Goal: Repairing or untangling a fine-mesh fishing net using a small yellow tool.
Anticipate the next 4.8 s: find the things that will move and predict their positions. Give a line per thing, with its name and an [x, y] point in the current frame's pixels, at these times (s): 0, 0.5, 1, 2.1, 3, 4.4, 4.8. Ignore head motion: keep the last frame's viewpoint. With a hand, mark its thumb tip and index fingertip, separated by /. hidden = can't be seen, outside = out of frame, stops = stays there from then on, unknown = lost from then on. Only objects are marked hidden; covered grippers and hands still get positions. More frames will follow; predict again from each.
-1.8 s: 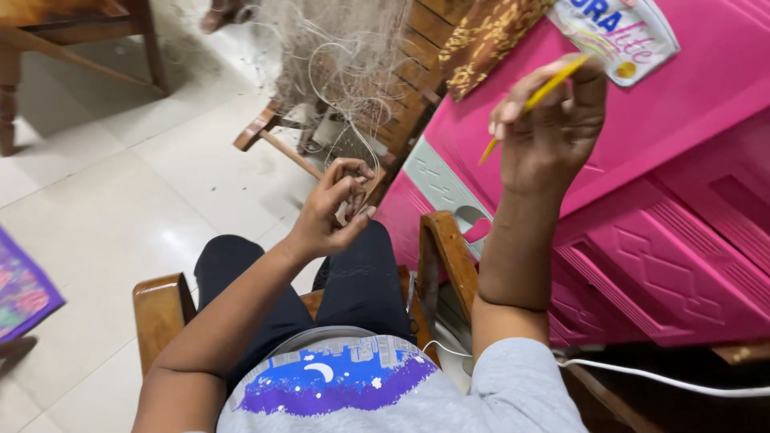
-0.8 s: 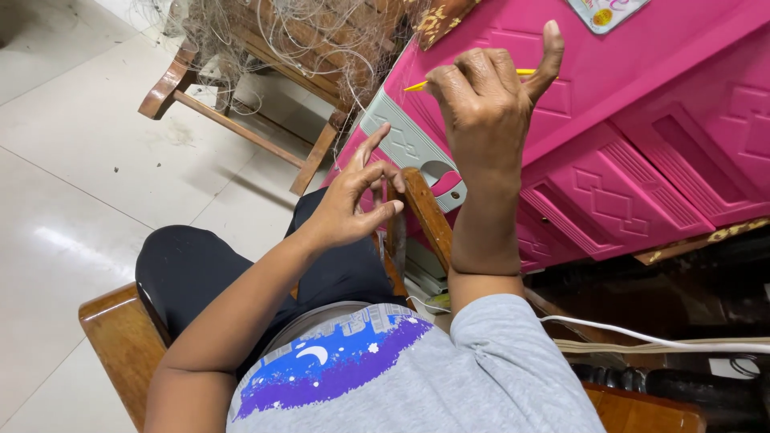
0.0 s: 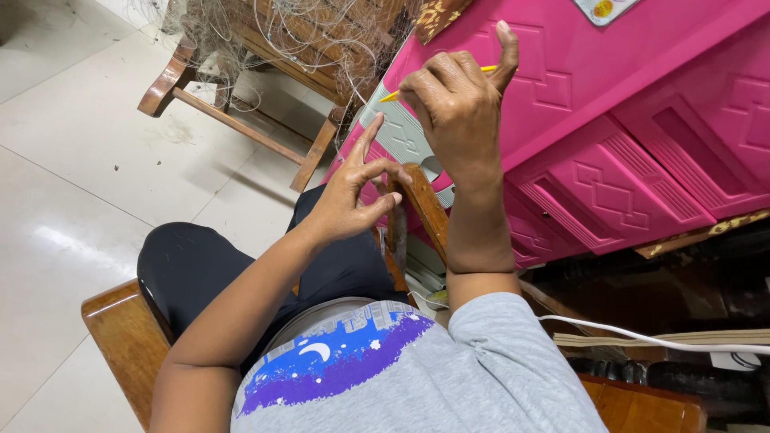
yellow netting needle: [438, 81] [442, 70] [446, 75] [281, 216] [363, 155] [402, 217] [411, 168]
fine-mesh fishing net: [289, 42] [293, 40] [293, 42] [304, 53] [308, 53] [310, 54] [319, 55]
left hand: [396, 195]/[408, 185] [339, 165]/[355, 160] [373, 187]/[401, 168] [354, 172]/[339, 158] [342, 144]/[333, 164] [349, 138]/[338, 167] [370, 137]/[362, 157]
right hand: [389, 83]/[405, 89] [391, 68]/[408, 76] [412, 64]/[421, 83] [242, 251]/[235, 252] [372, 159]/[367, 164] [403, 209]/[395, 205] [385, 168]/[383, 153]

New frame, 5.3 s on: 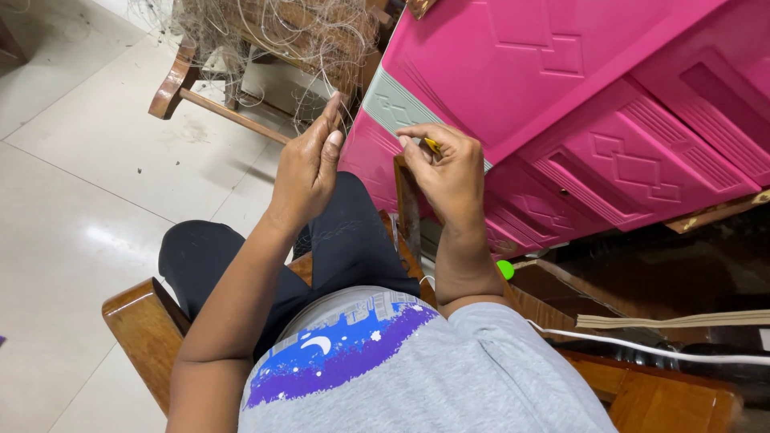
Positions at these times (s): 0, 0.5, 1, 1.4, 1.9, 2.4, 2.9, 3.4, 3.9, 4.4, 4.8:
yellow netting needle: [431, 144] [449, 145] [455, 147] [456, 154] [454, 157] [424, 174] [369, 190] [295, 160] [351, 40] [324, 68] [291, 103]
fine-mesh fishing net: [274, 42] [272, 42] [272, 41] [277, 41] [273, 39] [270, 33] outside outside outside outside outside
left hand: [336, 126]/[348, 125] [325, 123]/[331, 138] [329, 134]/[319, 134] [347, 150]/[347, 145] [348, 151]/[353, 129] [352, 142]/[349, 109] [311, 109]/[314, 113] [238, 77]/[266, 100] [230, 83]/[276, 97] [254, 94]/[292, 95] [264, 93]/[296, 104]
right hand: [402, 144]/[394, 134] [418, 140]/[410, 131] [425, 138]/[419, 134] [420, 149]/[417, 143] [412, 155]/[410, 150] [382, 170]/[379, 166] [331, 174]/[322, 170] [305, 161]/[247, 139] [316, 57]/[306, 58] [315, 81]/[294, 76] [268, 137]/[260, 125]

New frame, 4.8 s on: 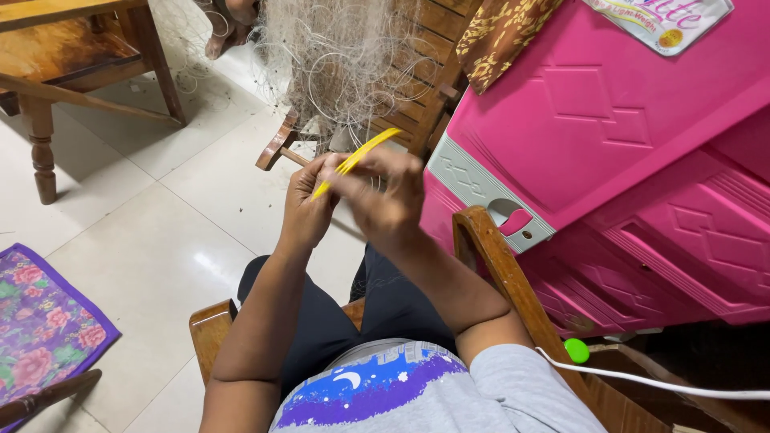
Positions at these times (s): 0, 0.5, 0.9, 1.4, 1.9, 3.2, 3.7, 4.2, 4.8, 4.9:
yellow netting needle: [354, 159] [279, 283] [287, 307] [329, 264] [377, 161] [392, 199] [412, 241] [482, 188] [438, 162] [436, 153]
fine-mesh fishing net: [339, 65] [354, 69] [355, 74] [352, 76] [359, 71] [355, 71] [354, 75] [355, 73] [353, 71] [352, 67]
left hand: [337, 151]/[361, 160] [341, 157]/[366, 164] [351, 163]/[358, 164] [354, 166]/[349, 167] [333, 155]/[335, 161] [348, 167]/[350, 173] [340, 156]/[348, 158] [355, 162]/[354, 157] [275, 142]/[270, 108] [276, 145]/[252, 108]
right hand: [332, 184]/[327, 175] [256, 311]/[245, 321] [248, 353]/[251, 346] [299, 281]/[293, 292] [391, 159]/[383, 155] [403, 214]/[394, 213] [420, 277]/[420, 268] [493, 210]/[500, 208] [437, 165]/[433, 158] [435, 160]/[431, 153]

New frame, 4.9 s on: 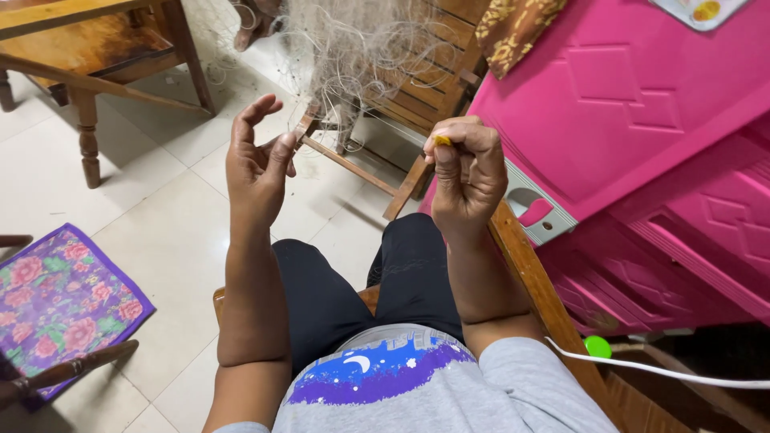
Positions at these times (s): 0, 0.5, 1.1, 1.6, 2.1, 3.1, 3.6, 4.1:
yellow netting needle: [443, 141] [380, 146] [367, 124] [287, 126] [302, 127] [314, 124] [330, 116] [333, 113]
fine-mesh fishing net: [359, 54] [346, 43] [317, 38] [335, 44] [327, 43] [334, 36] [339, 46] [338, 48]
left hand: [289, 134]/[267, 98] [231, 130]/[219, 123] [167, 123]/[173, 124] [229, 132]/[233, 131] [260, 134]/[273, 125] [271, 125]/[274, 124] [290, 138]/[287, 110] [265, 137]/[260, 100]
right hand: [441, 147]/[438, 140] [382, 148]/[374, 133] [363, 135]/[358, 114] [268, 138]/[269, 135] [276, 126]/[274, 128] [296, 124]/[294, 126] [306, 117]/[306, 120] [305, 115]/[306, 119]

